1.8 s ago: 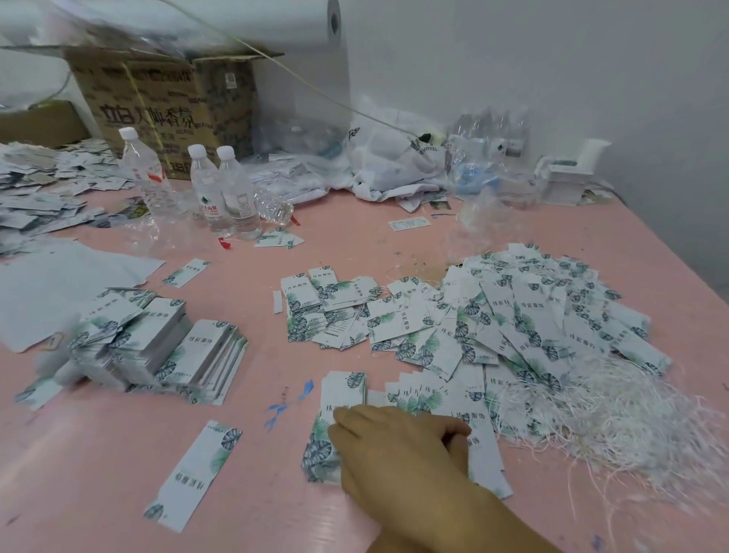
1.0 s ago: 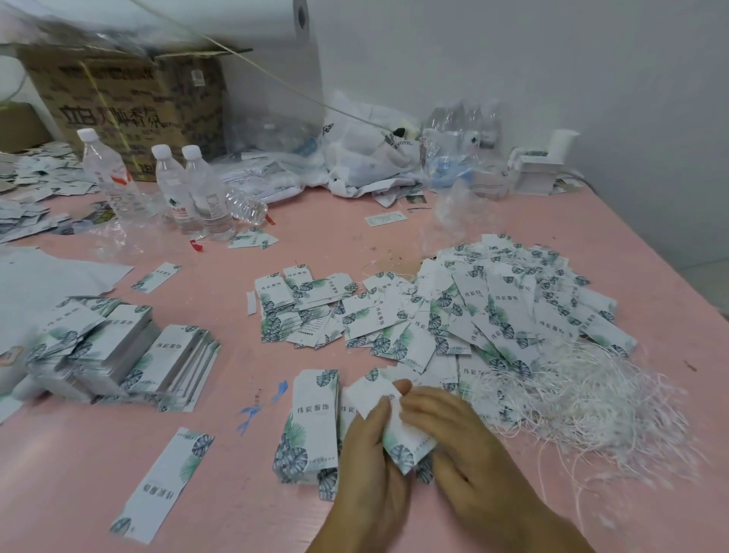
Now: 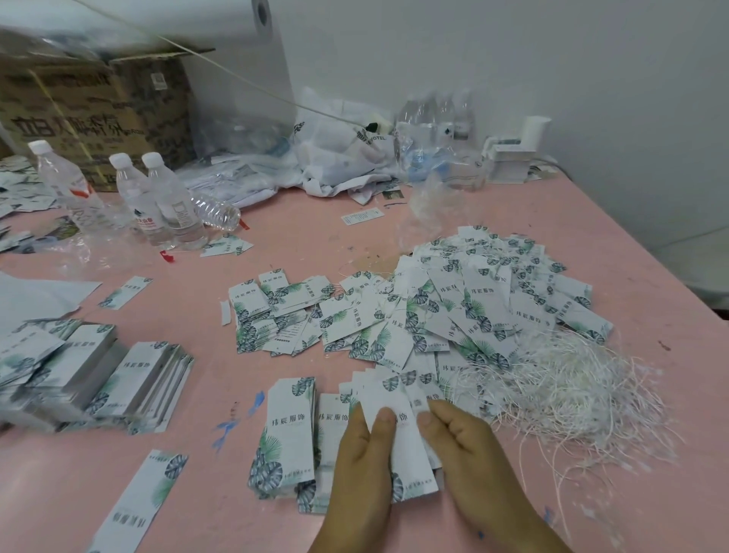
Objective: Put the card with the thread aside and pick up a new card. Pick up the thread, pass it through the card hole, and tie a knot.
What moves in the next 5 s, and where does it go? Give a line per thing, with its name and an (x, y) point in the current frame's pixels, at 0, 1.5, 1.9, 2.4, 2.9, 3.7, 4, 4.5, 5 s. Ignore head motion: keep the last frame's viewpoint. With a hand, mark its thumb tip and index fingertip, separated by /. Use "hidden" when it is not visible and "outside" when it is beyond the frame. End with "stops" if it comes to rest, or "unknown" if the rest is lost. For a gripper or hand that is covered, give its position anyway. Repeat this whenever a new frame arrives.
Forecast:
first pair of leaf-print cards: (401, 442) (401, 481) (406, 490) (407, 486) (402, 484) (400, 484) (405, 487) (403, 486) (412, 469)
first white thread: hidden (432, 393) (423, 403) (426, 402) (485, 378) (469, 392) (415, 420) (411, 415) (429, 413)
left hand: (397, 410)/(398, 387) (421, 429)/(410, 425) (430, 431)/(432, 436) (421, 425)/(432, 421) (409, 415)/(411, 432) (405, 411)/(404, 430) (412, 416)/(414, 433) (406, 411)/(422, 421) (408, 422)/(421, 400)
right hand: (415, 411)/(399, 424) (427, 409)/(425, 390) (417, 416)/(409, 410) (415, 417)/(409, 415) (514, 353)/(508, 345) (509, 364)/(525, 407) (415, 423)/(401, 389) (417, 415)/(414, 419) (431, 418)/(428, 415)

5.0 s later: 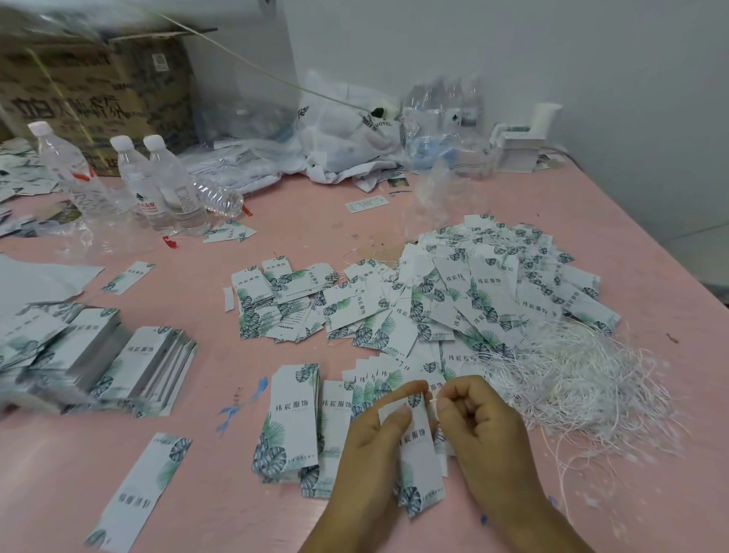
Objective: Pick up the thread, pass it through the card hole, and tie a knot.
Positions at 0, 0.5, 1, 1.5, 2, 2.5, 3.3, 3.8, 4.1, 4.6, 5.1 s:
first pair of leaf-print cards: (416, 456) (416, 454) (415, 456) (421, 462) (417, 454) (408, 456) (400, 460) (410, 453) (431, 455) (428, 437) (430, 451)
first white thread: (434, 401) (439, 416) (421, 400) (421, 410) (417, 402) (410, 410) (405, 415) (417, 402) (418, 400) (388, 393) (382, 409)
left hand: (412, 410)/(426, 388) (425, 413)/(416, 384) (417, 421)/(414, 395) (428, 421)/(413, 400) (396, 402)/(389, 391) (408, 408)/(397, 393) (367, 395)/(406, 419) (427, 416)/(421, 413) (411, 400)/(413, 406) (366, 388)/(377, 388) (382, 392)/(386, 395)
right hand: (436, 406)/(433, 403) (419, 412)/(425, 415) (421, 415)/(426, 422) (419, 420)/(427, 428) (451, 390)/(448, 385) (410, 414)/(407, 410) (404, 425)/(407, 430) (415, 415)/(417, 415) (424, 403)/(420, 404) (480, 383)/(469, 376) (487, 400)/(464, 374)

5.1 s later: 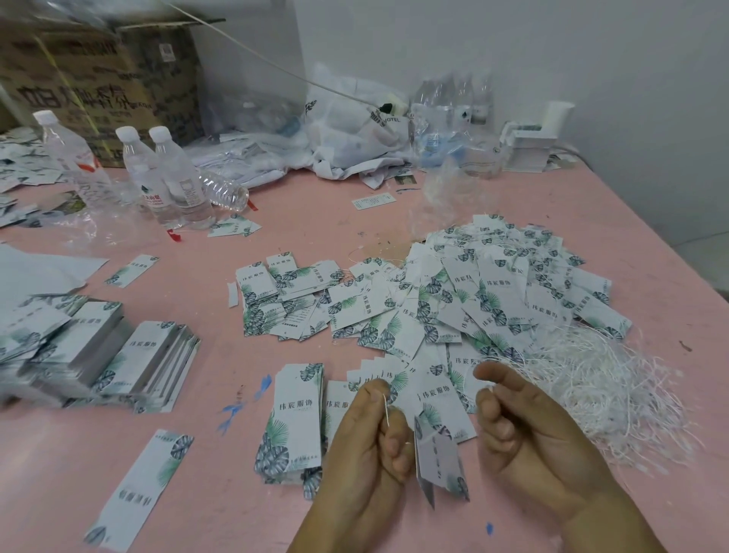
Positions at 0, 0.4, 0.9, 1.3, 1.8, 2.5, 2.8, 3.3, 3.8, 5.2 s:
first pair of leaf-print cards: (439, 458) (444, 468) (440, 461) (433, 468) (426, 467) (424, 468) (428, 467) (421, 456) (415, 471) (481, 288)
first white thread: (390, 413) (430, 416) (430, 404) (430, 418) (426, 417) (424, 417) (426, 417) (414, 420) (369, 411) hidden
left hand: (389, 395)/(393, 398) (420, 407)/(413, 402) (439, 433)/(432, 408) (434, 425)/(427, 422) (425, 423)/(417, 426) (425, 424)/(418, 430) (432, 426)/(420, 431) (421, 417)/(413, 413) (374, 391)/(370, 389) (425, 428)/(438, 419)
right hand: (500, 408)/(475, 379) (435, 420)/(425, 407) (442, 414)/(435, 397) (434, 417)/(432, 402) (417, 424)/(428, 409) (426, 424)/(423, 410) (426, 424)/(424, 414) (443, 425)/(429, 384) (413, 478)/(400, 459) (487, 291)/(483, 296)

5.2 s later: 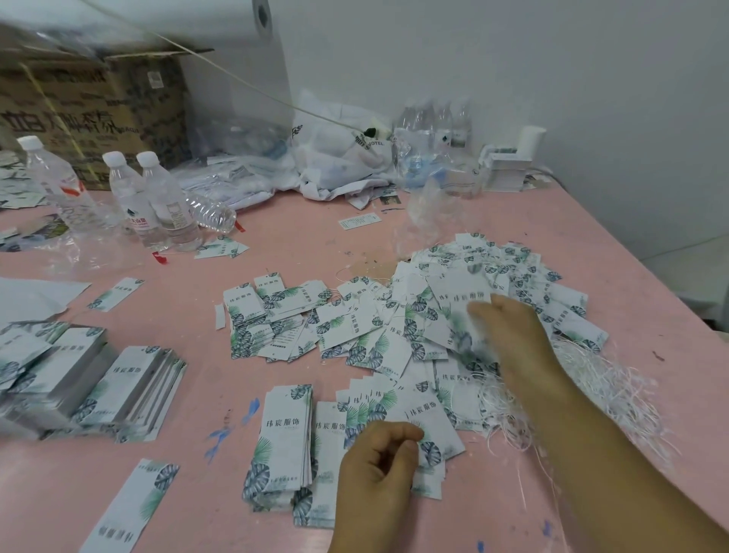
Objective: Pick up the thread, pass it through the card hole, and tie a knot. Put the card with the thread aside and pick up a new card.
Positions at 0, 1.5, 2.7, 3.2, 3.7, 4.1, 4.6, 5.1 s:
first pair of leaf-print cards: (465, 306) (449, 278) stops
second pair of leaf-print cards: (433, 422) (436, 419) hidden hidden (394, 461) (395, 466) (396, 493) (405, 502)
second white thread: hidden hidden hidden hidden hidden (486, 430) (433, 400) (402, 423)
left hand: (414, 447)/(426, 437) (396, 442)/(398, 430) unknown
right hand: (470, 308)/(466, 313) (428, 418)/(433, 431) unknown

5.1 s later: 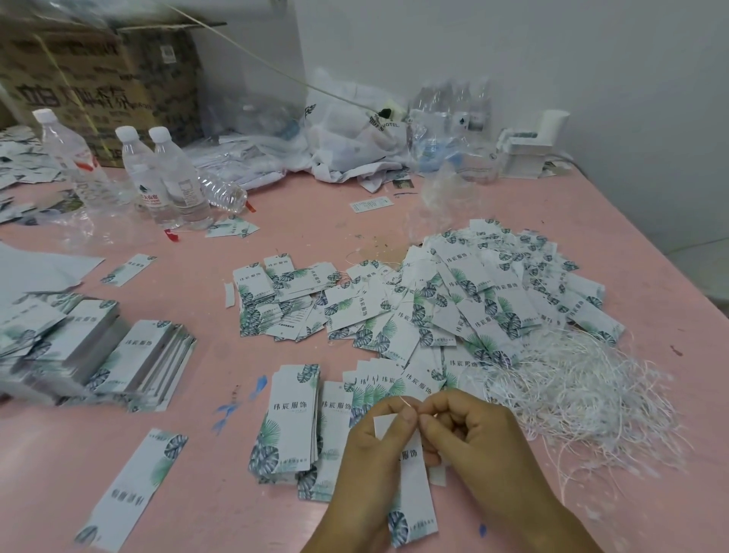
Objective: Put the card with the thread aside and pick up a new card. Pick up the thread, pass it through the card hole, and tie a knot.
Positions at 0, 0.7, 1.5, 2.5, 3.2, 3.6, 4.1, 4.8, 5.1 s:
second pair of leaf-print cards: (410, 481) (388, 467) (404, 489) (413, 458) (414, 457) (413, 458) (425, 457) (400, 445) (400, 451)
second white thread: (409, 405) (422, 408) (409, 413) (437, 396) (423, 402) (418, 408) (417, 416) (426, 393) (409, 409)
left hand: (418, 411)/(422, 420) (382, 397)/(391, 406) (416, 420)/(416, 418) (412, 417)/(413, 391) (414, 426)/(418, 398) (421, 425)/(412, 400) (423, 423)/(406, 402) (402, 410)/(382, 389) (416, 416)/(399, 391)
right hand: (418, 422)/(413, 422) (460, 428)/(457, 432) (410, 416)/(401, 406) (439, 400)/(435, 406) (419, 416)/(420, 417) (419, 422)/(419, 427) (418, 420)/(418, 422) (476, 381)/(474, 365) (417, 417)/(410, 401)

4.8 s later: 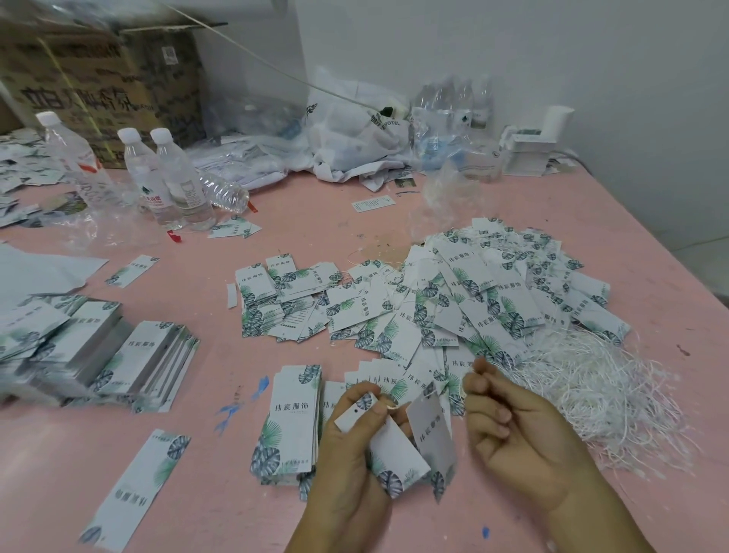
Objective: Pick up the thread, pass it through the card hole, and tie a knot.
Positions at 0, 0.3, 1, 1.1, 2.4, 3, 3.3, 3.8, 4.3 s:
second pair of leaf-print cards: (401, 447) (401, 453) (410, 458) (410, 460) (416, 441) (424, 440) (431, 455) (446, 458) (444, 455)
second white thread: (427, 395) (410, 411) (406, 414) (407, 415) (436, 389) (430, 405) (452, 407) (425, 422) (419, 431)
left hand: (403, 412)/(383, 390) (417, 418)/(400, 392) (404, 425)/(405, 419) (407, 421)/(409, 418) (399, 399)/(392, 403) (371, 394)/(376, 393) (405, 405)/(403, 406) (435, 431)/(423, 416) (434, 442)/(426, 415)
right hand: (477, 382)/(475, 366) (417, 419)/(411, 403) (411, 424)/(413, 427) (410, 424)/(412, 427) (459, 386)/(457, 387) (496, 372)/(484, 363) (466, 395)/(450, 380) (434, 410)/(430, 399) (435, 419)/(431, 406)

